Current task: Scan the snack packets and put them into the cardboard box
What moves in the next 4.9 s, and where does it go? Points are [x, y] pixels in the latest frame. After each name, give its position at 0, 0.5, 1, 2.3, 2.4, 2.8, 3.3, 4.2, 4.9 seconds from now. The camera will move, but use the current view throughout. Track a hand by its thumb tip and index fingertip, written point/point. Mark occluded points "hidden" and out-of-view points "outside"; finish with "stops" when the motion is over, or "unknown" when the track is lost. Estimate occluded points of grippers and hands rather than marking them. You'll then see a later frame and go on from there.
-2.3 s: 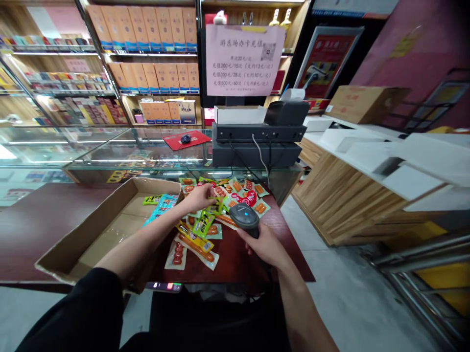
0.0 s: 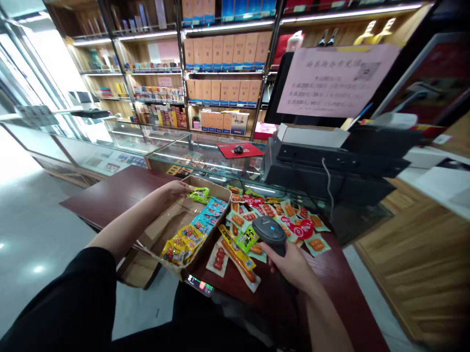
dark gray handheld barcode scanner: [270, 234] [266, 232] [272, 234] [335, 270] [331, 267] [296, 255] [278, 245] [279, 245] [257, 231]
lime green snack packet: [199, 195] [194, 206] stops
lime green snack packet: hidden hidden hidden hidden hidden [262, 223] [255, 216] [254, 213] [194, 199]
left hand: [198, 193]/[193, 191] [196, 205]/[191, 202] [201, 198]/[199, 195] [280, 233]/[284, 231] [281, 233]/[281, 231] [265, 224]/[258, 218] [253, 217]/[246, 207] [252, 211]/[247, 204] [199, 195]/[193, 194]
right hand: [261, 243]/[268, 249] [256, 241]/[264, 248] [263, 244]/[268, 248] [323, 277]/[323, 280] [319, 276]/[320, 279] [287, 263]/[290, 269] [270, 255]/[272, 256] [271, 256]/[274, 257] [249, 241]/[253, 244]

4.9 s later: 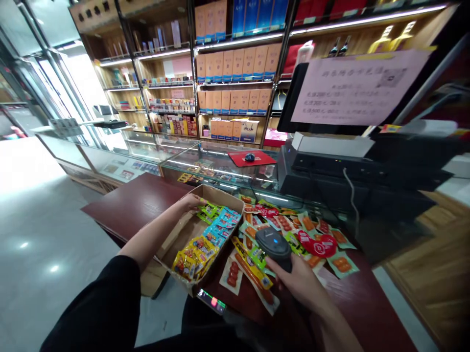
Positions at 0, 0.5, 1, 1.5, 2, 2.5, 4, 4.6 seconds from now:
dark gray handheld barcode scanner: [275, 246] [273, 245] [301, 255] [342, 285] [341, 285] [320, 279] [287, 254] [276, 247]
lime green snack packet: [258, 255] [258, 255] [258, 255] [258, 255] [262, 254] [281, 234] [215, 200] [212, 206]
left hand: [211, 204]/[205, 203] [210, 210]/[205, 206] [238, 209]/[235, 204] [275, 244]/[277, 238] [268, 253]/[274, 247] [281, 230]/[272, 225] [216, 196]/[211, 195] [214, 204]/[210, 200]
right hand: [267, 257]/[270, 261] [265, 255]/[267, 255] [292, 266]/[295, 269] [329, 294]/[331, 299] [329, 295]/[332, 302] [311, 292]/[313, 295] [277, 265]/[282, 267] [267, 258]/[272, 263]

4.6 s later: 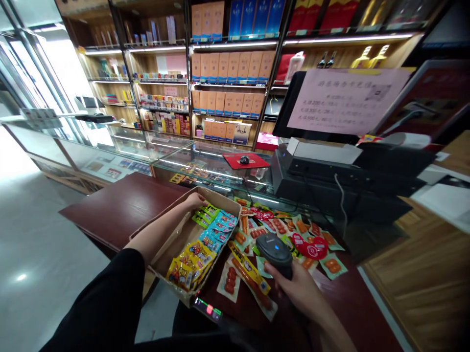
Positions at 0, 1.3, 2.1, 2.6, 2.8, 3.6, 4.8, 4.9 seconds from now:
dark gray handheld barcode scanner: [275, 252] [337, 291] [328, 289] [324, 288] [323, 289] [317, 286] [299, 265] [290, 260]
yellow snack packet: hidden hidden [271, 230] [275, 230] [275, 229] [277, 239] [249, 219] [231, 223]
left hand: [210, 207]/[206, 203] [277, 251]/[281, 249] [272, 234]/[266, 236] [280, 241]/[273, 234] [282, 238]/[273, 234] [280, 237]/[270, 230] [250, 218]/[242, 213] [232, 218]/[227, 215]
right hand: [267, 264]/[271, 268] [326, 300]/[329, 308] [318, 300]/[319, 304] [315, 300]/[319, 306] [313, 299]/[317, 305] [308, 295]/[311, 300] [290, 276]/[294, 280] [281, 271]/[286, 276]

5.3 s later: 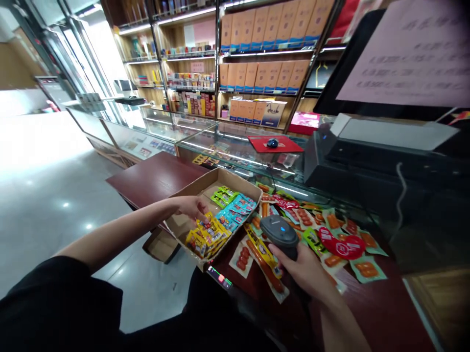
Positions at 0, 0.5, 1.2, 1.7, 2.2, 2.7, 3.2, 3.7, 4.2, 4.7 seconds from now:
dark gray handheld barcode scanner: [281, 236] [276, 234] [369, 282] [378, 296] [360, 287] [363, 286] [351, 280] [345, 272] stops
lime green snack packet: hidden hidden hidden hidden hidden [313, 226] [306, 219] [314, 221] [316, 226] [316, 225]
left hand: [210, 225]/[209, 221] [208, 226]/[208, 221] [296, 234]/[298, 231] [295, 240]/[297, 231] [291, 245]/[298, 235] [311, 225]/[296, 225] [305, 223]/[302, 216] [314, 219]/[308, 217] [314, 225]/[303, 218] [313, 225]/[301, 219]
right hand: [271, 246]/[274, 248] [266, 244]/[270, 246] [350, 289]/[353, 297] [361, 301]/[361, 310] [345, 292]/[343, 300] [347, 291]/[345, 297] [337, 286]/[335, 289] [332, 280]/[331, 285] [329, 274]/[329, 282] [328, 274]/[327, 280]

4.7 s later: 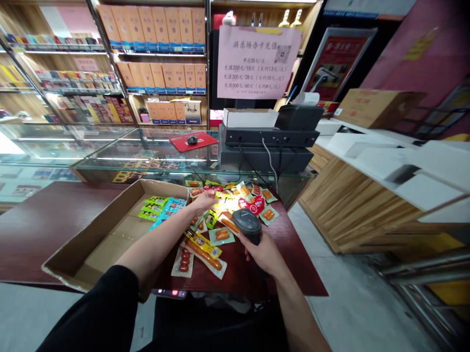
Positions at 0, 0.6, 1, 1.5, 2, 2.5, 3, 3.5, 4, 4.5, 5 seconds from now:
dark gray handheld barcode scanner: [248, 226] [242, 219] [222, 216] [222, 215] [250, 218] [276, 229] [270, 229] [258, 222] [253, 219] [252, 219] [238, 209]
lime green snack packet: [226, 201] [200, 187] [150, 196] [154, 201] [154, 203] [155, 206] [155, 206] [155, 206] [155, 206] [155, 206] hidden
lime green snack packet: [236, 211] [236, 211] [236, 211] [236, 211] [236, 211] [236, 211] [237, 208] [231, 200] [232, 196] [233, 197] [203, 188]
left hand: [227, 202]/[220, 200] [200, 187]/[198, 186] [152, 192]/[146, 193] [155, 197]/[150, 195] [197, 191]/[194, 189] [236, 210]/[228, 209] [237, 210]/[229, 210] [234, 197]/[231, 196] [233, 197]/[228, 194] [232, 198]/[229, 195] [202, 185]/[201, 185]
right hand: [239, 235]/[242, 239] [233, 229]/[239, 233] [214, 226]/[222, 233] [213, 226]/[221, 232] [240, 228]/[245, 231] [266, 237]/[269, 241] [262, 238]/[264, 242] [250, 231]/[253, 234] [244, 226]/[247, 230] [244, 227]/[247, 229] [230, 219]/[236, 224]

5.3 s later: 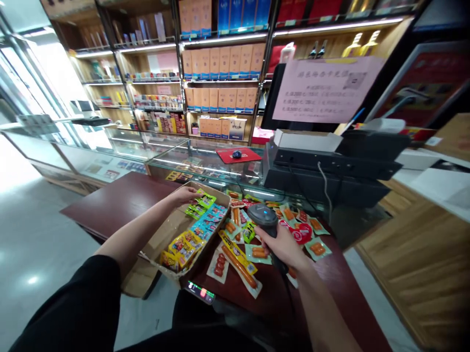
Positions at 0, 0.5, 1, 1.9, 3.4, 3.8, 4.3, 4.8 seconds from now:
dark gray handheld barcode scanner: [264, 219] [255, 218] [273, 222] [305, 249] [288, 247] stops
lime green snack packet: [248, 232] [248, 232] [248, 232] hidden [262, 219] [260, 219] [266, 221] [263, 220]
left hand: [205, 195]/[201, 196] [200, 203]/[194, 201] [221, 201]/[219, 200] [260, 265]/[257, 248] [267, 218]/[262, 216] [266, 221]/[263, 212] [265, 223]/[261, 219] [266, 219]/[260, 217]
right hand: [255, 228]/[261, 232] [245, 225]/[251, 227] [262, 231]/[268, 238] [294, 256]/[295, 257] [279, 256]/[282, 257] [279, 256]/[282, 258] stops

